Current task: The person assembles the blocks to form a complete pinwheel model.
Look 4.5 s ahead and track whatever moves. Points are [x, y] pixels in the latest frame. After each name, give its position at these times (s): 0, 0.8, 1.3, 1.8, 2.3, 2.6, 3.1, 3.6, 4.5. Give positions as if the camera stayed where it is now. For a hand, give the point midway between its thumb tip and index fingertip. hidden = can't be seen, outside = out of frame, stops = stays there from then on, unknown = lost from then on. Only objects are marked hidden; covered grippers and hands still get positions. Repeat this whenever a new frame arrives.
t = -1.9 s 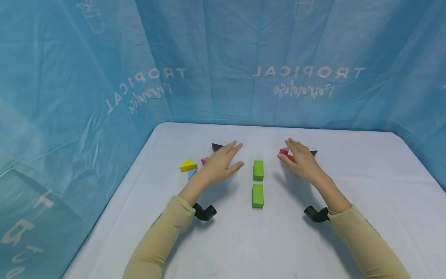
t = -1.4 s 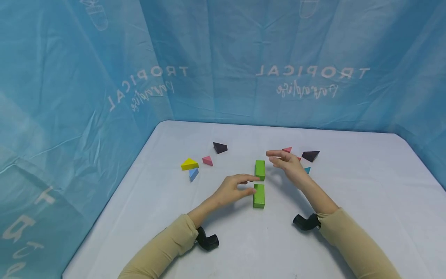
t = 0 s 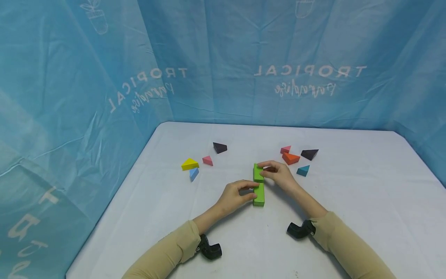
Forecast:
teal triangular block: [303, 170] [303, 170] [303, 170] [303, 170] [303, 170] [302, 171] [306, 170] [308, 169] [306, 149]
left hand: [252, 190] [253, 190] [252, 182] stops
right hand: [254, 168] [254, 172] [264, 162] [304, 156] [299, 164] [300, 165] [300, 165] [300, 169] [298, 148]

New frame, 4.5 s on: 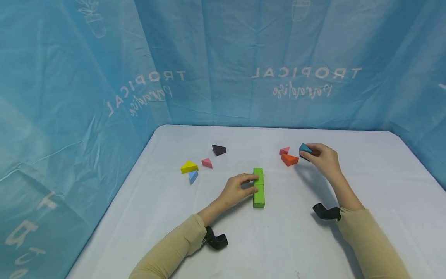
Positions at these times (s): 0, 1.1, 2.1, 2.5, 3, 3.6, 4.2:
teal triangular block: [305, 150] [259, 156] [258, 160] [257, 161] [257, 164] stops
right hand: [297, 149] [252, 156] [252, 152] [250, 157] [250, 160] [250, 163] [260, 148]

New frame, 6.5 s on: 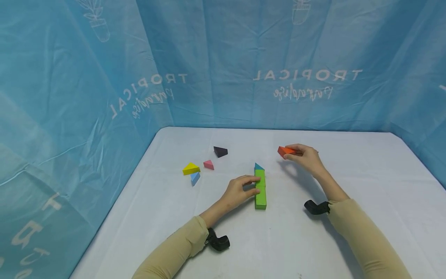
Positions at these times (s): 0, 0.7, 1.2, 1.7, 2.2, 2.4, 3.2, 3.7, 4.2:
orange triangular block: [286, 151] [266, 155] [263, 161] [264, 163] [262, 165] stops
right hand: [280, 151] [261, 155] [257, 161] [261, 156] [257, 161] [257, 162] [283, 146] [281, 151] [281, 151]

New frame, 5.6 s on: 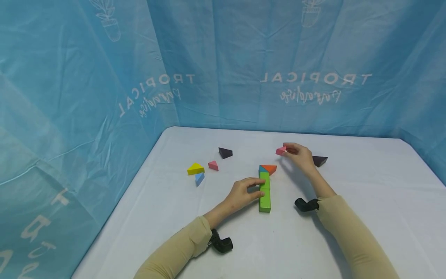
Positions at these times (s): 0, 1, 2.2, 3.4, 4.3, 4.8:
pink triangular block: [281, 150] [265, 160] stops
right hand: [278, 148] [261, 157] [258, 159] [303, 143] [323, 154] [319, 156]

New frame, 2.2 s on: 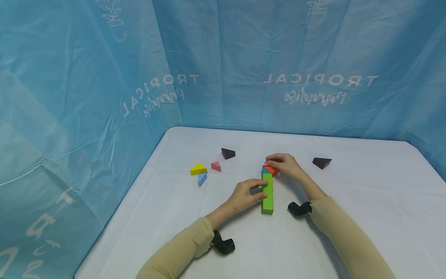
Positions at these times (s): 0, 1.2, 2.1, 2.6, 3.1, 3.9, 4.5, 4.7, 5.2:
dark brown triangular block: [321, 163] [321, 163] [321, 163] [321, 163] [318, 163] [318, 163] [318, 164] [318, 164] [318, 150]
right hand: [261, 160] [306, 145] [327, 156] [323, 158] [318, 156] [317, 158] [315, 159] [315, 158] [315, 144]

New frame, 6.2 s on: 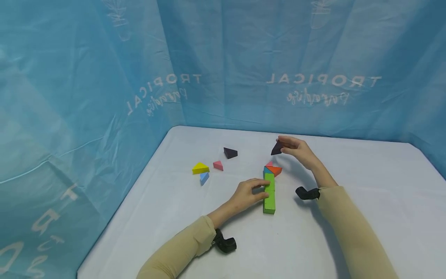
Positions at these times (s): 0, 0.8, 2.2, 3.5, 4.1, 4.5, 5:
dark brown triangular block: [277, 148] [269, 151] [268, 159] stops
right hand: [274, 143] [265, 146] [261, 153] [263, 143] [267, 157] [268, 175] [268, 185]

